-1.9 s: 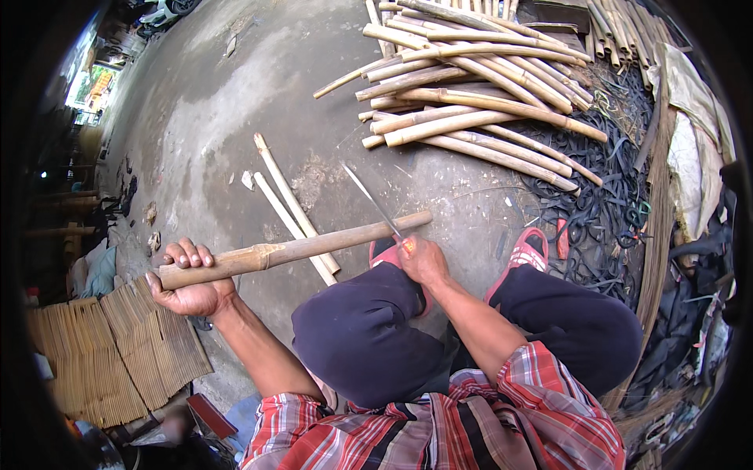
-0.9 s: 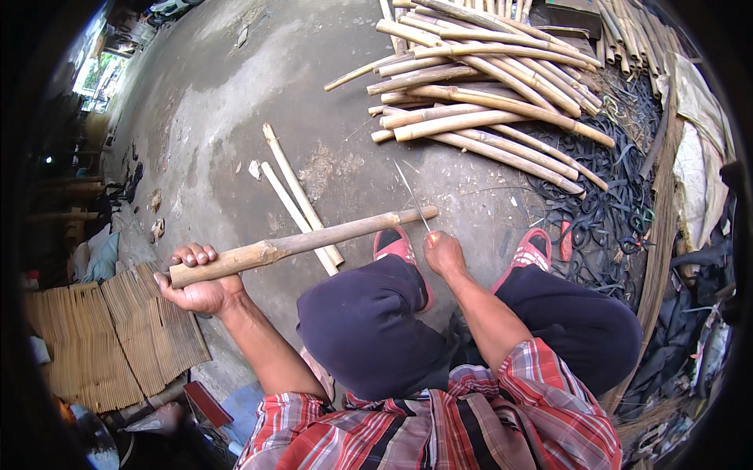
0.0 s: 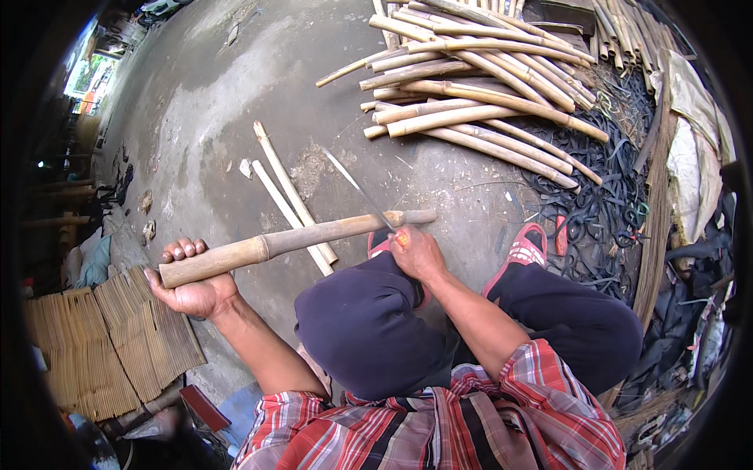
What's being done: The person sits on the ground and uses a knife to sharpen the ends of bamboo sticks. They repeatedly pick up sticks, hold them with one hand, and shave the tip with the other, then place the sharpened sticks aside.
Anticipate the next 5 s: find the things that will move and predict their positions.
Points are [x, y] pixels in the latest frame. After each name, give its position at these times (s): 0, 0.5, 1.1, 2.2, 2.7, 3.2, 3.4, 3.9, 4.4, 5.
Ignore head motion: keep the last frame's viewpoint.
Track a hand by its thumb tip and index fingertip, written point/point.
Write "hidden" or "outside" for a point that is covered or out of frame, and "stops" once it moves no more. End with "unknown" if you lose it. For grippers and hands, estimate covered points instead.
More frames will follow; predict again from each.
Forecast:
machete knife with orange handle: [369, 201] [408, 209] [431, 207] [437, 227] [437, 228] [429, 231] [428, 229] [422, 218] [415, 170] [488, 123]
brownish bamboo stick: [304, 237] [297, 235] [287, 171] [297, 222] [272, 197] stops
brownish bamboo stick with a split: [425, 109] [425, 109] [425, 109] [425, 109] [425, 109] [434, 108] [436, 117] [330, 124] [351, 142] [436, 100]
left hand: [147, 274]/[171, 259] [147, 267]/[171, 245] [315, 172]/[307, 153] [328, 245]/[319, 249] [292, 203]/[271, 213] [394, 126]/[381, 118] [389, 132]/[380, 131] [183, 158]/[201, 150] [204, 225]/[220, 217] [259, 170]/[277, 160]
right hand: [398, 240]/[405, 238] [415, 241]/[423, 243] [448, 248]/[454, 250] [446, 260]/[454, 257] [445, 262]/[455, 259] [442, 264]/[450, 258] [441, 264]/[450, 257] [435, 255]/[443, 252] [412, 206]/[418, 209] [466, 164]/[468, 173]

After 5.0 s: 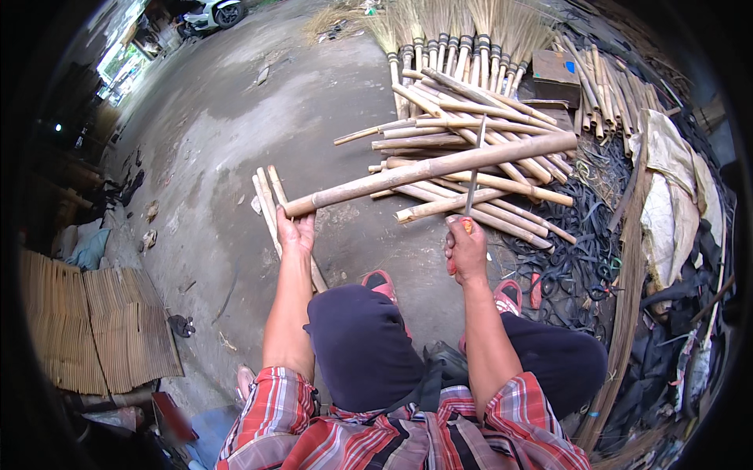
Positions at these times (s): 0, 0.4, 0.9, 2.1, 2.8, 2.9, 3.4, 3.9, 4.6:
machete knife with orange handle: [472, 188] [501, 221] [354, 236] [369, 229] [374, 239] [389, 237] [391, 239] [425, 263] [420, 263]
brownish bamboo stick with a split: [433, 168] [335, 202] [345, 230] [354, 240] [338, 250] [338, 249] [335, 248] [330, 236] [293, 248]
left hand: [277, 205]/[293, 201] [192, 196]/[202, 197] [228, 210]/[231, 207] [196, 241]/[233, 234] [177, 236]/[219, 224] [178, 235]/[220, 222] [184, 218]/[220, 217] [255, 222]/[274, 196] [302, 245]/[294, 244]
right hand: [452, 221]/[453, 229] [467, 229]/[464, 233] [379, 274]/[388, 267] [397, 267]/[404, 268] [398, 276]/[406, 276] [401, 276]/[408, 277] [402, 277]/[409, 277] [444, 293]/[450, 292] [433, 293]/[440, 296]

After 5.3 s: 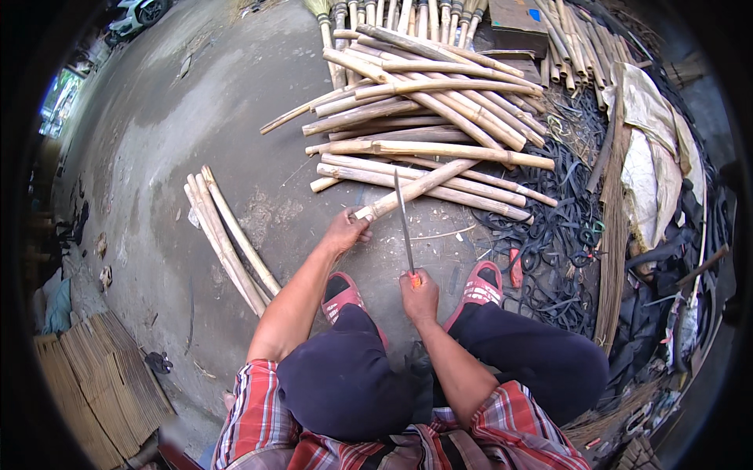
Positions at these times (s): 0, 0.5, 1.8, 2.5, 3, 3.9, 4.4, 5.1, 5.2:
machete knife with orange handle: [406, 237] [458, 211] [414, 256] [414, 262] [408, 265] [414, 237] [394, 207] [401, 181] [404, 181]
pale thick bamboo stick: [414, 189] [256, 196] [218, 217] [254, 224] [279, 209] stops
slender curved bamboo stick: [449, 83] [449, 83] [449, 83] [449, 83] [449, 83] [423, 201] [465, 218] [334, 130] [329, 162]
left hand: [370, 213]/[366, 210] [111, 230]/[131, 211] [252, 206]/[255, 211] [265, 228]/[248, 226] [370, 123]/[356, 99] [318, 278]/[319, 265] [412, 224]/[393, 130] [376, 130]/[363, 101] [321, 115]/[314, 78]
right hand: [405, 274]/[410, 279] [433, 246]/[436, 252] [418, 288]/[424, 290] [418, 294]/[424, 296] [412, 296]/[419, 300] [411, 264]/[416, 265] [391, 238]/[401, 231] [400, 229]/[406, 232] [403, 230]/[409, 234]

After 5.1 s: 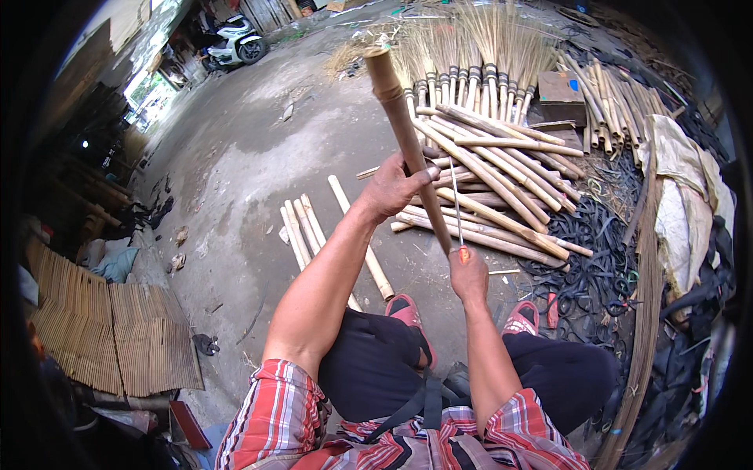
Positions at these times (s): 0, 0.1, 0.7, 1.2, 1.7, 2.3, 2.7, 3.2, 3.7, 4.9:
machete knife with orange handle: [458, 216] [457, 218] [446, 225] [450, 231] [461, 266] [435, 273] [453, 278] [455, 279] [433, 266] [462, 280]
slender curved bamboo stick: [416, 164] [412, 181] [395, 196] [398, 208] [384, 238] [377, 257] [374, 259] [372, 260] [370, 261] [360, 272]
left hand: [438, 166]/[433, 152] [411, 154]/[406, 136] [326, 124]/[340, 127] [292, 127]/[317, 139] [233, 181]/[261, 193] [218, 210]/[248, 217] [216, 219]/[246, 225] [215, 222]/[243, 225] [216, 237]/[236, 238] [213, 239]/[238, 244]
right hand: [453, 250]/[459, 257] [456, 252]/[461, 260] [446, 261]/[453, 268] [438, 265]/[447, 271] [441, 304]/[448, 308] [434, 311]/[440, 311] [442, 316]/[449, 317] [447, 317]/[451, 318] [439, 311]/[442, 315] [449, 316]/[454, 319]

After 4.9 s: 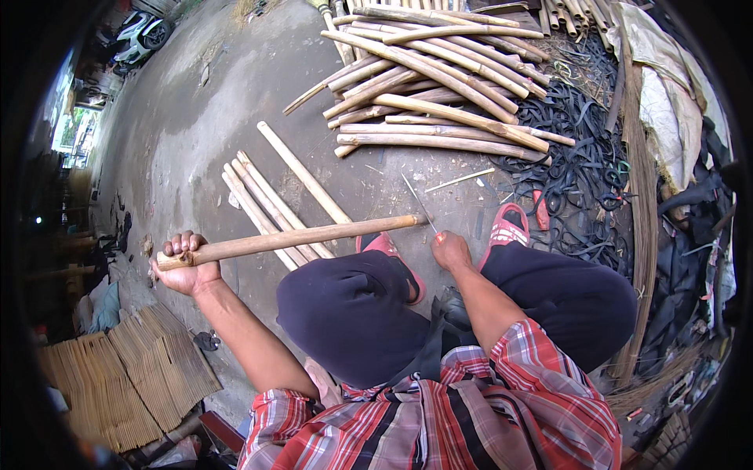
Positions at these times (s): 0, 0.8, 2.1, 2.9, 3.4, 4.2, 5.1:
machete knife with orange handle: [422, 208] [416, 203] [403, 211] stops
slender curved bamboo stick: [292, 237] [295, 226] [286, 198] [377, 137] [408, 147] [423, 144] [435, 122]
left hand: [148, 259]/[168, 253] [145, 230]/[162, 223] [166, 187]/[200, 161] [186, 109]/[214, 99] [207, 94]/[234, 86] [213, 85]/[240, 79] [208, 86]/[239, 81]
right hand: [425, 238]/[432, 239] [421, 239]/[427, 239] [411, 229]/[423, 202] [392, 210]/[404, 218] [406, 200]/[412, 208] [434, 183]/[413, 196] [411, 171]/[414, 174]

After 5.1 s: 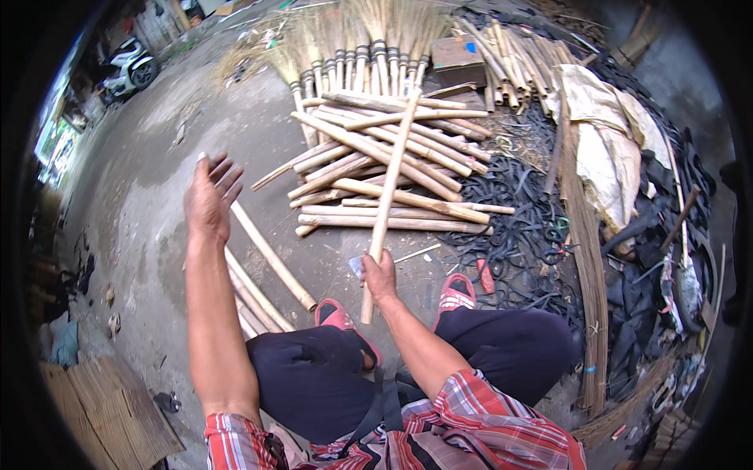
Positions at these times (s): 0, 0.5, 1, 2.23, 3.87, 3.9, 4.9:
machete knife with orange handle: [361, 270] [361, 270] [361, 270] [361, 270] [361, 270] [361, 270] [376, 288]
slender curved bamboo stick: [386, 206] [496, 96] [507, 255] hidden hidden hidden hidden
yellowish bamboo stick: [412, 199] [412, 199] [412, 199] [412, 200] [371, 240] [366, 237] [220, 231]
left hand: [201, 156]/[225, 155] [204, 156]/[227, 157] [219, 166]/[237, 171] [251, 150]/[265, 157] [361, 263]/[371, 220] [363, 274]/[379, 227] [130, 194]/[145, 172]
right hand: [365, 250]/[368, 252] [504, 160]/[512, 157] [495, 339]/[500, 337] [425, 211]/[427, 212] [391, 262]/[406, 273] [385, 252]/[395, 265] [386, 313]/[397, 308]

